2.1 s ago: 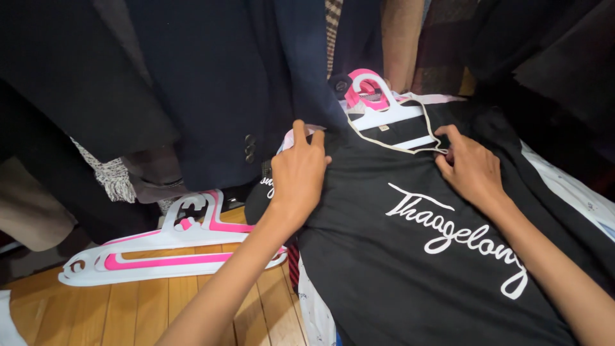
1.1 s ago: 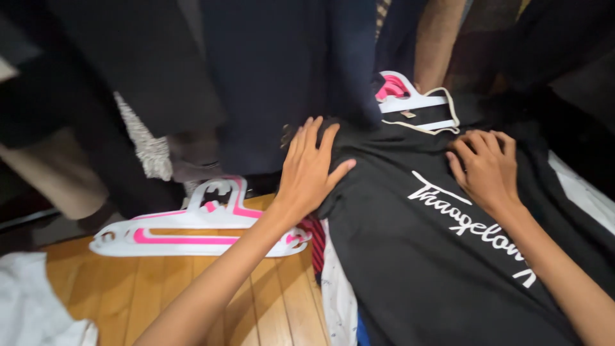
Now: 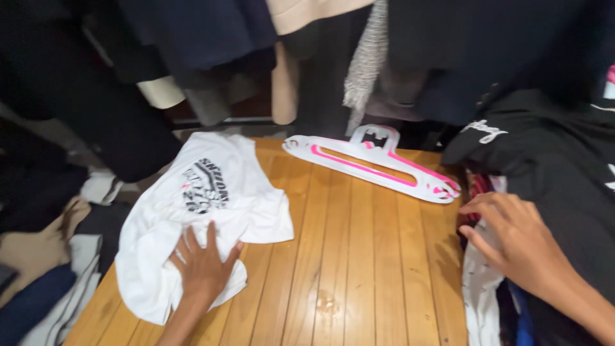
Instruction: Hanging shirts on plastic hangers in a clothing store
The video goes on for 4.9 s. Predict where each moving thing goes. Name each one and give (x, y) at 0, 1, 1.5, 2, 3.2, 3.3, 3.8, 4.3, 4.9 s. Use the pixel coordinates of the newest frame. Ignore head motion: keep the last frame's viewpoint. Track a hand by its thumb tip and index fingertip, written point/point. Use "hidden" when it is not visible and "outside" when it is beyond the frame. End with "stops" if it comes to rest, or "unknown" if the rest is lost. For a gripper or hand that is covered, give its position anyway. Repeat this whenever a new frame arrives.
white printed T-shirt: (197, 216) (341, 246) (344, 245) (455, 250) (318, 261) (316, 260) (317, 268) (319, 244) (321, 245)
left hand: (238, 244)/(210, 224) (418, 342)/(434, 337) (420, 309)/(428, 312) (392, 327)/(404, 315) (219, 238)/(178, 227) (242, 253)/(224, 225) (243, 308)/(223, 321) (197, 263)/(195, 257) (203, 253)/(196, 239)
right hand: (465, 234)/(465, 213) (416, 249)/(393, 236) (406, 240)/(398, 240) (510, 217)/(509, 202) (417, 240)/(437, 240) (410, 255)/(441, 262) (405, 325)/(412, 319) (447, 244)/(441, 246) (455, 226)/(448, 211)

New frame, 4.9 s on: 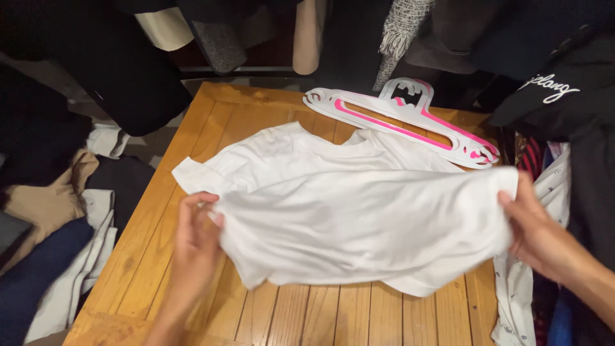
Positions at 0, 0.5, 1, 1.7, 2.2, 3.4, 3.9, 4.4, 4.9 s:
white printed T-shirt: (351, 211) (344, 222) (350, 221) (349, 235) (358, 219) (354, 212) (313, 192) (311, 187) (322, 193)
white plastic hanger: (400, 118) (400, 118) (400, 118) (400, 118) (400, 118) (400, 118) (398, 115) (397, 117) (383, 167)
left hand: (223, 217)/(214, 202) (241, 233)/(216, 218) (239, 262)/(234, 241) (278, 171)/(272, 155) (288, 129)/(292, 129) (337, 199)/(333, 163) (303, 165)/(282, 140) (373, 276)/(362, 225) (372, 280)/(383, 262)
right hand: (500, 195)/(491, 179) (466, 243)/(458, 201) (493, 255)/(479, 261) (433, 188)/(426, 165) (443, 171)/(435, 150) (419, 196)/(403, 195) (445, 142)/(450, 127) (458, 142)/(459, 134) (454, 193)/(453, 187)

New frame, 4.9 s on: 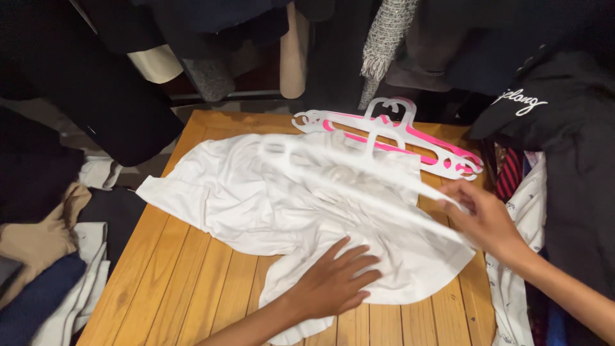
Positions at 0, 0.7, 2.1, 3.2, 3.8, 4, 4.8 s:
white printed T-shirt: (312, 211) (298, 194) (298, 180) (297, 180) (300, 180) (301, 181) (305, 186)
white plastic hanger: (370, 183) (360, 279) (389, 278) (396, 241) (389, 255) (386, 274) (379, 264)
left hand: (367, 296)/(376, 276) (338, 228)/(331, 207) (353, 189)/(349, 193) (301, 189)/(309, 184) (323, 178)/(312, 193) (336, 184)/(328, 196) (377, 252)/(386, 253)
right hand: (439, 204)/(439, 198) (407, 261)/(415, 253) (396, 262)/(385, 251) (419, 227)/(421, 219) (416, 236)/(411, 220) (407, 254)/(406, 241) (406, 251)/(408, 211)

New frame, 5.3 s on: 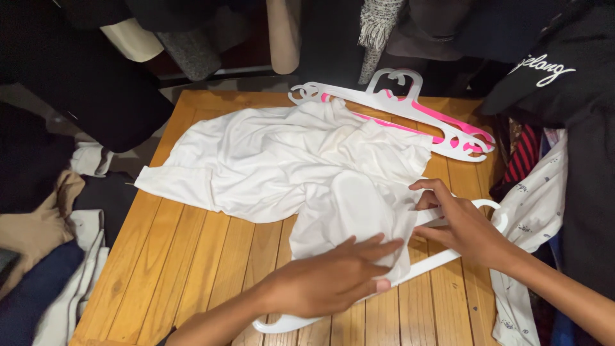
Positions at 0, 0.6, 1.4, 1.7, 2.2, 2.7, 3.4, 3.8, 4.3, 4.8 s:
white printed T-shirt: (307, 178) (312, 182) (312, 181) (307, 175) (308, 175) (314, 186) (329, 198) (335, 202) (357, 195) (357, 194)
white plastic hanger: (389, 258) (403, 254) (394, 252) (390, 247) (391, 243) (413, 237) (432, 244) (432, 251) (417, 251) (417, 250)
left hand: (387, 284)/(388, 276) (342, 201)/(347, 203) (313, 155)/(324, 140) (379, 249)/(391, 183) (372, 207)/(391, 192) (405, 287)/(425, 271) (297, 175)/(294, 156) (265, 161)/(269, 147) (300, 160)/(299, 155) (320, 238)/(326, 228)
right hand: (413, 231)/(412, 191) (419, 242)/(411, 201) (410, 247)/(406, 205) (412, 238)/(414, 193) (412, 237)/(419, 188) (427, 234)/(415, 195) (426, 235)/(413, 222) (426, 238)/(412, 225) (421, 236)/(417, 222) (424, 236)/(413, 210)

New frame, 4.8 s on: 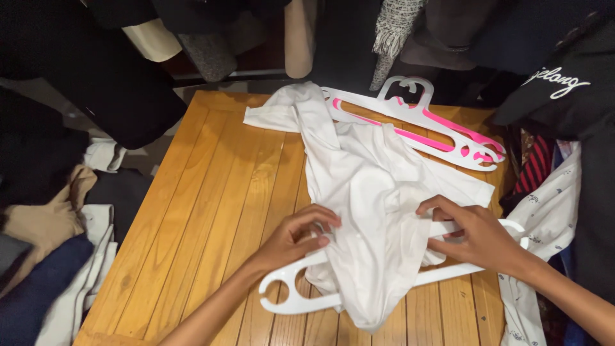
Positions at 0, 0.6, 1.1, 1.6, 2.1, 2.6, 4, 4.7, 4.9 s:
white printed T-shirt: (365, 197) (355, 207) (355, 210) (355, 211) (354, 204) (351, 205) (357, 221) (354, 227) (355, 227)
white plastic hanger: (423, 255) (425, 261) (425, 264) (423, 270) (425, 260) (421, 258) (420, 272) stops
left hand: (329, 239)/(334, 229) (313, 257)/(312, 257) (358, 184)/(367, 182) (363, 182)/(366, 184) (388, 251)/(395, 195) (385, 252)/(387, 221) (368, 227)/(376, 196) (354, 230)/(381, 205) (355, 209)/(362, 180)
right hand: (431, 242)/(420, 215) (422, 249)/(429, 232) (421, 254)/(420, 235) (416, 264)/(416, 239) (419, 255)/(424, 214) (413, 253)/(420, 208) (409, 266)/(404, 225) (407, 269)/(404, 224) (410, 264)/(407, 222)

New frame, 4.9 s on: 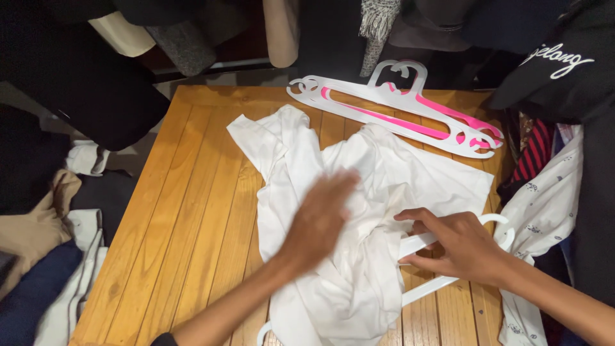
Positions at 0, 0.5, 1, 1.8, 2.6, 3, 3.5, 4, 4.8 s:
white printed T-shirt: (346, 226) (341, 223) (325, 223) (322, 228) (330, 229) (335, 229) (340, 239) (337, 241) (335, 234)
white plastic hanger: (415, 266) (421, 261) (417, 259) (414, 273) (419, 250) (422, 246) (424, 253) (426, 258) (423, 250)
left hand: (344, 208)/(351, 178) (253, 151)/(262, 143) (249, 149)/(252, 131) (388, 250)/(398, 241) (360, 210)/(347, 211) (378, 245)/(363, 235) (388, 281)/(373, 278) (288, 184)/(311, 161) (310, 173)/(316, 158)
right hand: (405, 261)/(401, 218) (408, 256)/(396, 224) (408, 254)/(398, 213) (398, 276)/(402, 230) (409, 248)/(411, 199) (409, 243)/(414, 196) (409, 253)/(409, 212) (410, 255)/(407, 232) (411, 245)/(411, 221)

